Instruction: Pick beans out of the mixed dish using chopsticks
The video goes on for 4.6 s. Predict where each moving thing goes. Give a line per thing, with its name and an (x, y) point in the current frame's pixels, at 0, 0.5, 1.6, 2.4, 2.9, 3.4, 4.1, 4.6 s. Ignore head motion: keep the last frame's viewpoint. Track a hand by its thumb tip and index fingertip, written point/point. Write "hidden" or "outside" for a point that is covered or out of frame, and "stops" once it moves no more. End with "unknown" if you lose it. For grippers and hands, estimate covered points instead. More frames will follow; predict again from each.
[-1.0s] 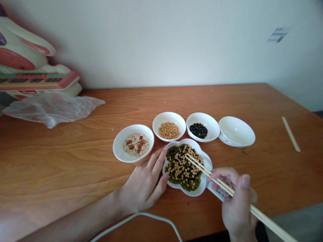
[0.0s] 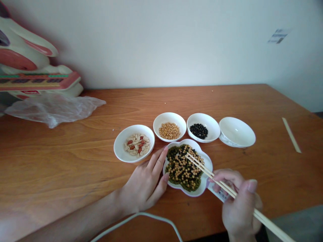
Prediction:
pair of wooden chopsticks: (232, 193) (235, 178) (221, 166) (234, 180) (225, 186) (222, 186) (221, 185) (224, 187)
right hand: (253, 185)/(216, 182) (259, 162)/(216, 168) (235, 151)/(205, 157) (254, 166)/(216, 168) (237, 173)/(209, 174) (221, 168)/(203, 170) (223, 169)/(202, 170) (227, 171)/(203, 171)

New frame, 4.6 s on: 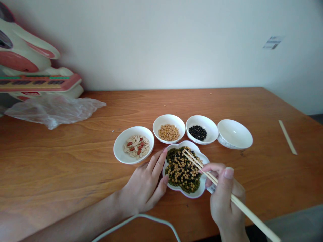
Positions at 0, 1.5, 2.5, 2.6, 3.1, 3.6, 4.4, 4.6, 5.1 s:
pair of wooden chopsticks: (222, 188) (219, 170) (224, 178) (229, 182) (221, 186) (220, 185) (221, 188) (220, 186) (232, 182)
right hand: (225, 172)/(202, 172) (230, 155)/(203, 160) (237, 158)/(206, 169) (238, 161)/(208, 171) (221, 167)/(200, 178) (221, 168)/(200, 178) (223, 169)/(200, 180) (222, 167)/(200, 178) (246, 163)/(211, 173)

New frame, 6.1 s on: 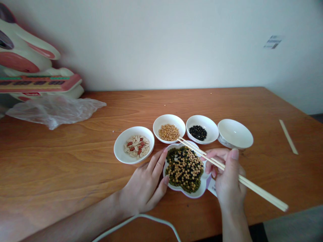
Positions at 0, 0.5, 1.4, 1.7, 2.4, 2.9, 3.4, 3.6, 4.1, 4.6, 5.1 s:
pair of wooden chopsticks: (224, 168) (232, 174) (228, 180) (225, 179) (225, 177) (230, 180) (226, 179) (226, 178) (234, 179) (226, 170) (240, 182)
right hand: (235, 151)/(207, 158) (243, 152)/(212, 168) (236, 161)/(205, 172) (234, 161)/(203, 171) (234, 160)/(202, 169) (245, 162)/(206, 170) (235, 161)/(203, 170) (236, 160)/(203, 170) (261, 166)/(211, 171) (256, 161)/(205, 161) (270, 168)/(216, 172)

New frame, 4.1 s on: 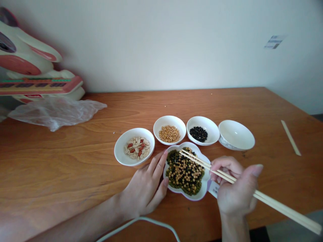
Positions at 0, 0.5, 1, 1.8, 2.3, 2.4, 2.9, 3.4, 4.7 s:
pair of wooden chopsticks: (236, 182) (228, 173) (242, 185) (232, 182) (228, 180) (228, 180) (234, 181) (234, 179) (239, 186)
right hand: (263, 169)/(212, 174) (258, 163)/(206, 163) (272, 171)/(217, 175) (246, 165)/(208, 175) (238, 163)/(206, 174) (238, 162)/(205, 173) (253, 164)/(210, 175) (261, 165)/(209, 169) (255, 167)/(214, 175)

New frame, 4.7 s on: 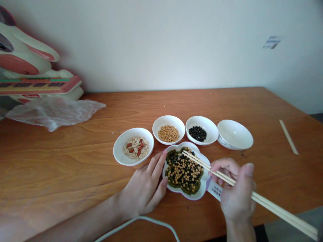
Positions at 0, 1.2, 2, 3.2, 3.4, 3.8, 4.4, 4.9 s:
pair of wooden chopsticks: (237, 186) (226, 181) (235, 179) (226, 171) (226, 172) (231, 187) (233, 191) (232, 194)
right hand: (253, 166)/(212, 174) (237, 165)/(203, 175) (265, 167)/(210, 170) (247, 156)/(206, 162) (243, 154)/(205, 162) (242, 167)/(207, 178) (250, 172)/(211, 189) (248, 176)/(211, 191)

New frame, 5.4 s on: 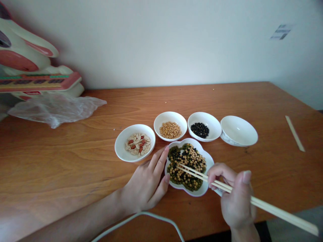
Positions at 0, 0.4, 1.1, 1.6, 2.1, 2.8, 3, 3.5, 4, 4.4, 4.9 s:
pair of wooden chopsticks: (235, 192) (237, 190) (239, 176) (231, 167) (227, 166) (225, 168) (231, 169) (271, 198) (281, 212) (276, 213) (273, 232)
right hand: (246, 175)/(210, 188) (255, 173)/(213, 186) (274, 163)/(219, 170) (262, 153)/(214, 157) (246, 148)/(210, 157) (231, 147)/(208, 159) (238, 148)/(214, 160) (281, 176)/(250, 185) (291, 191)/(258, 198) (287, 194)/(253, 196) (280, 213)/(245, 213)

